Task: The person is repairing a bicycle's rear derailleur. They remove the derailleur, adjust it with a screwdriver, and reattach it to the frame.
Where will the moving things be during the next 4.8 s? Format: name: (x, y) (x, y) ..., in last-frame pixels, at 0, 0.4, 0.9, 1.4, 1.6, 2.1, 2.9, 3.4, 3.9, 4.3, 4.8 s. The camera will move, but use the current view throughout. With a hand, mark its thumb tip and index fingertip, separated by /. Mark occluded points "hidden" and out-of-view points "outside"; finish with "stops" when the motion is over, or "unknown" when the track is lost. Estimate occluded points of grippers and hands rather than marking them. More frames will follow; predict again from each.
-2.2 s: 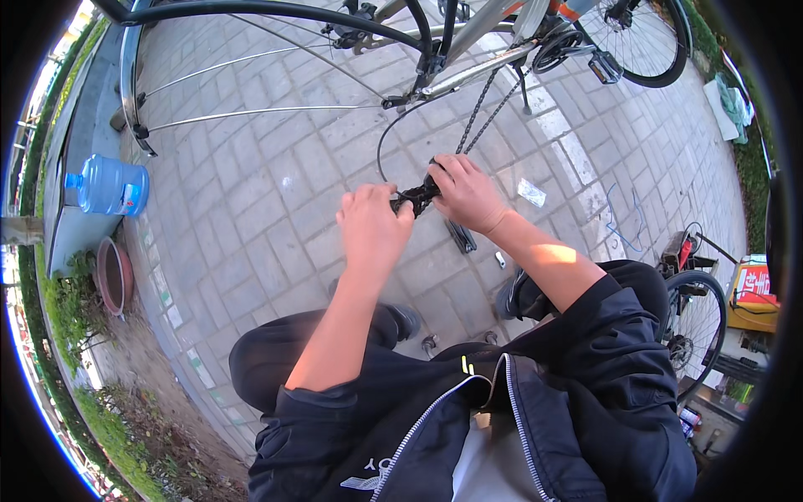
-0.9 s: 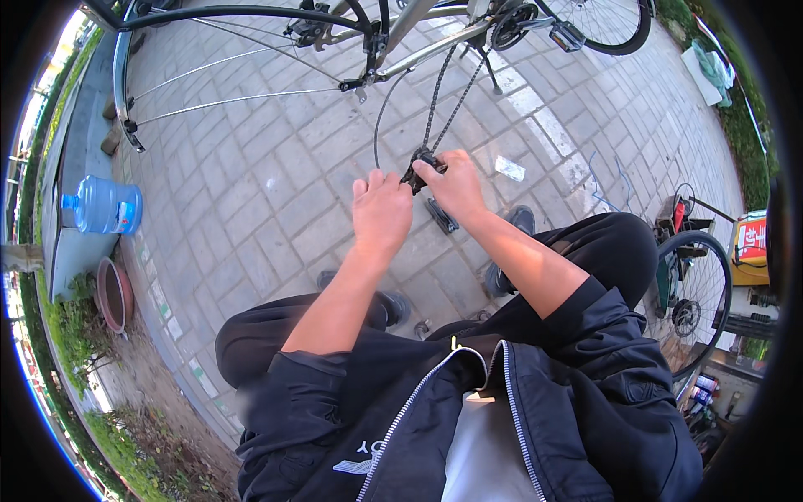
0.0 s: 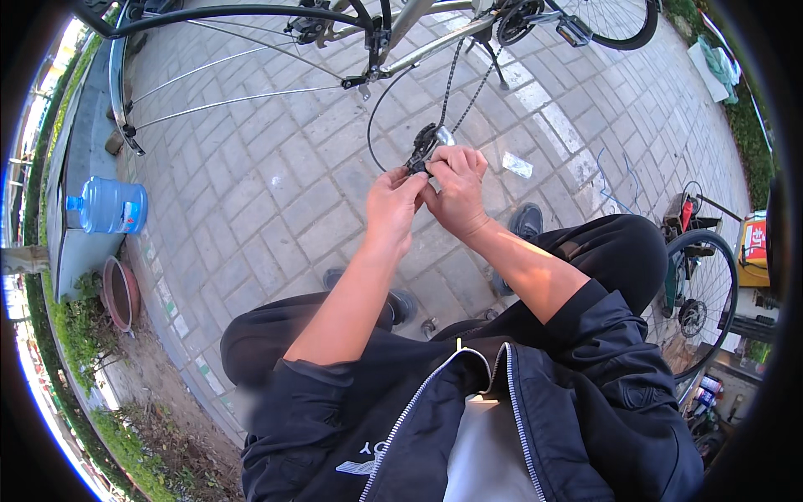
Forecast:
black rear derailleur with chain and cable: (424, 151) (426, 154) (425, 163) (424, 169) (423, 168) (420, 172) (424, 180) (431, 178) (432, 174) (434, 171) (426, 172)
left hand: (420, 172)/(414, 167) (422, 174)/(408, 171) (406, 177)/(405, 174) (412, 187)/(412, 184) (415, 186)/(415, 184) (419, 192)/(409, 191) (424, 207)/(427, 192) (425, 200)/(427, 188) (432, 196)/(426, 184) (429, 192)/(431, 182) (431, 192)/(417, 189)
right hand: (422, 183)/(428, 172) (420, 189)/(427, 176) (420, 193)/(425, 182) (428, 178)/(422, 195) (427, 177)/(421, 194) (423, 179)/(422, 198) (426, 188)/(424, 206) (425, 199)/(428, 205) (427, 203)/(436, 187) (429, 196)/(434, 176) (423, 198)/(426, 181)

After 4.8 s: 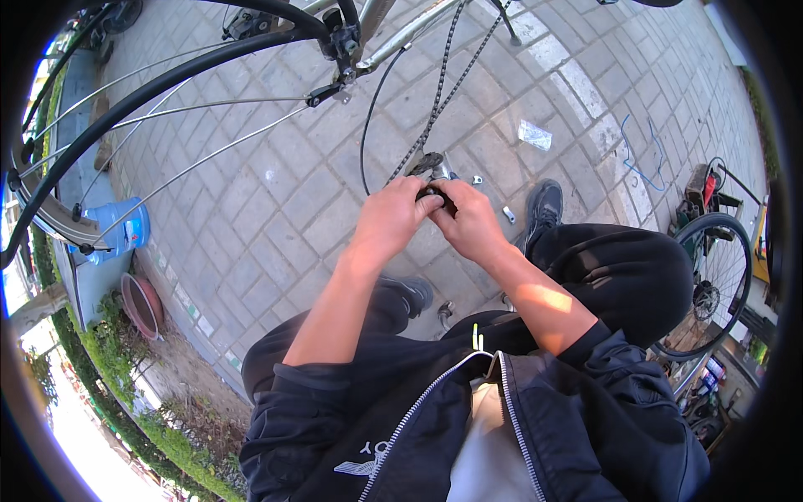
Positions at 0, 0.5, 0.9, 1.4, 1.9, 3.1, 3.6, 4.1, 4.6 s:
black rear derailleur with chain and cable: (432, 174) (433, 177) (436, 173) (433, 175) (389, 142) (350, 114) (351, 125) (366, 125) (372, 137)
left hand: (438, 201)/(423, 193) (426, 199)/(422, 184) (432, 194)/(425, 182) (429, 195)/(417, 187) (390, 163)/(383, 159) (337, 111)/(348, 114) (342, 116)/(357, 118) (366, 126)/(372, 120) (370, 137)/(379, 128)
right hand: (430, 208)/(432, 186) (430, 206)/(432, 184) (439, 204)/(443, 180) (431, 203)/(434, 183) (396, 169)/(398, 152) (348, 114)/(353, 109) (345, 117)/(353, 107) (362, 122)/(372, 107) (371, 133)/(379, 125)

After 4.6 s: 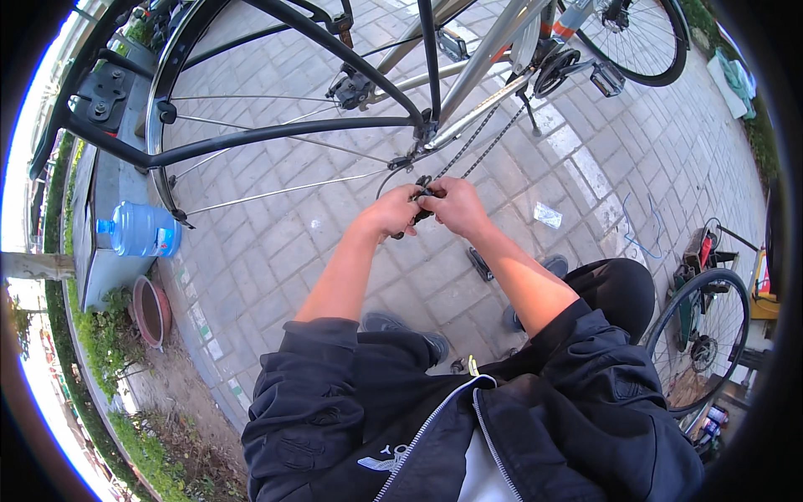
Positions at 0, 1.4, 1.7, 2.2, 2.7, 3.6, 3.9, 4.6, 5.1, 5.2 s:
black rear derailleur with chain and cable: (422, 205) (419, 216) (425, 224) (419, 221) (410, 208) (396, 193) stops
left hand: (422, 204)/(427, 198) (418, 207)/(424, 197) (420, 208)/(425, 193) (406, 201)/(402, 183) (406, 193)/(397, 185) (407, 172)/(405, 175) (404, 169)/(403, 176) (406, 171)/(408, 179) stops
right hand: (422, 201)/(428, 195) (425, 215)/(435, 194) (427, 216)/(430, 209) (410, 213)/(414, 202) (409, 208)/(414, 195) (411, 192)/(413, 189) (404, 191)/(407, 187) (408, 191)/(412, 186) stops

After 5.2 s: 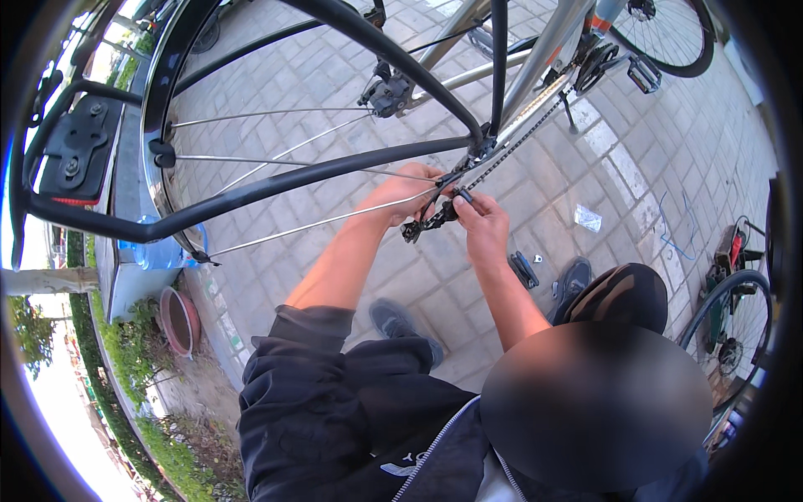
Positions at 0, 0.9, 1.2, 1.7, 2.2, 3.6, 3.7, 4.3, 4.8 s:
black rear derailleur with chain and cable: (438, 212) (443, 208) (444, 208) (448, 225) (480, 205) (472, 194) stops
left hand: (455, 182)/(452, 193) (458, 178)/(456, 192) (453, 178)/(457, 188) (451, 191)/(458, 193) (423, 218)/(418, 208) (440, 258)/(468, 259) (446, 258)/(476, 260) (379, 242)/(388, 243) (437, 196)/(430, 162)
right hand: (455, 199)/(456, 198) (464, 191)/(464, 192) (464, 191)/(463, 192) (462, 218)/(468, 211) (479, 212)/(492, 206) (481, 249)/(473, 254) (477, 256)/(470, 257) (510, 266)/(517, 254) (509, 216)/(487, 215)

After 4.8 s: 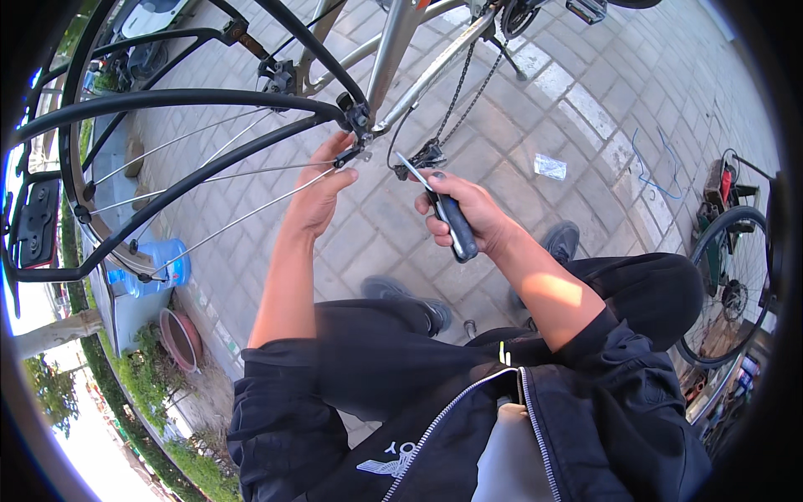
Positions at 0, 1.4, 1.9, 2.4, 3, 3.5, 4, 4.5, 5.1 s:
black and blue folding multi-tool: (452, 222) (424, 201) (431, 188) (415, 183) (430, 199) (434, 189) (438, 195) (438, 196) (430, 207)
left hand: (353, 174)/(346, 140) (368, 160)/(370, 135) (374, 168)/(369, 132) (391, 146)/(406, 155) (385, 145)/(399, 147) (373, 126)/(379, 128) (372, 122)/(387, 129) (367, 124)/(383, 132) (355, 118)/(374, 127)
right hand: (433, 180)/(413, 182) (404, 185)/(405, 159) (402, 180)/(411, 173) (413, 170)/(417, 158) (440, 182)/(427, 197) (426, 199)/(435, 170) (433, 168)/(423, 174) (427, 204)/(440, 172) (403, 185)/(416, 174)

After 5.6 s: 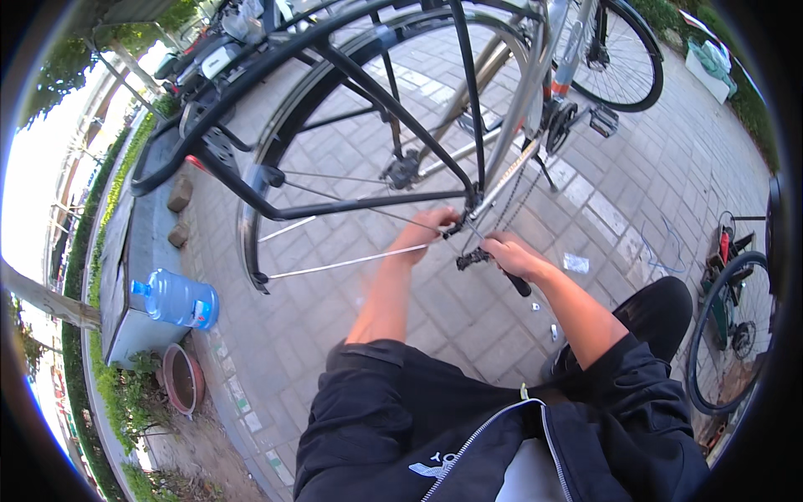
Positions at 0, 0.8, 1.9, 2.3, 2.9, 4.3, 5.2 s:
black and blue folding multi-tool: (508, 269) (500, 264) (527, 352) (498, 297) (490, 280) (521, 379) (526, 359)
left hand: (447, 210)/(456, 220) (449, 213)/(456, 214) (444, 214)/(450, 212) (441, 210)/(448, 210) (447, 210)/(455, 213) (500, 338)/(498, 348) (493, 337)/(485, 328)
right hand: (476, 249)/(482, 250) (474, 269)/(486, 252) (507, 342)/(516, 331) (473, 282)/(472, 255) (461, 259)/(461, 235) (504, 366)/(508, 353) (524, 343)/(535, 325)

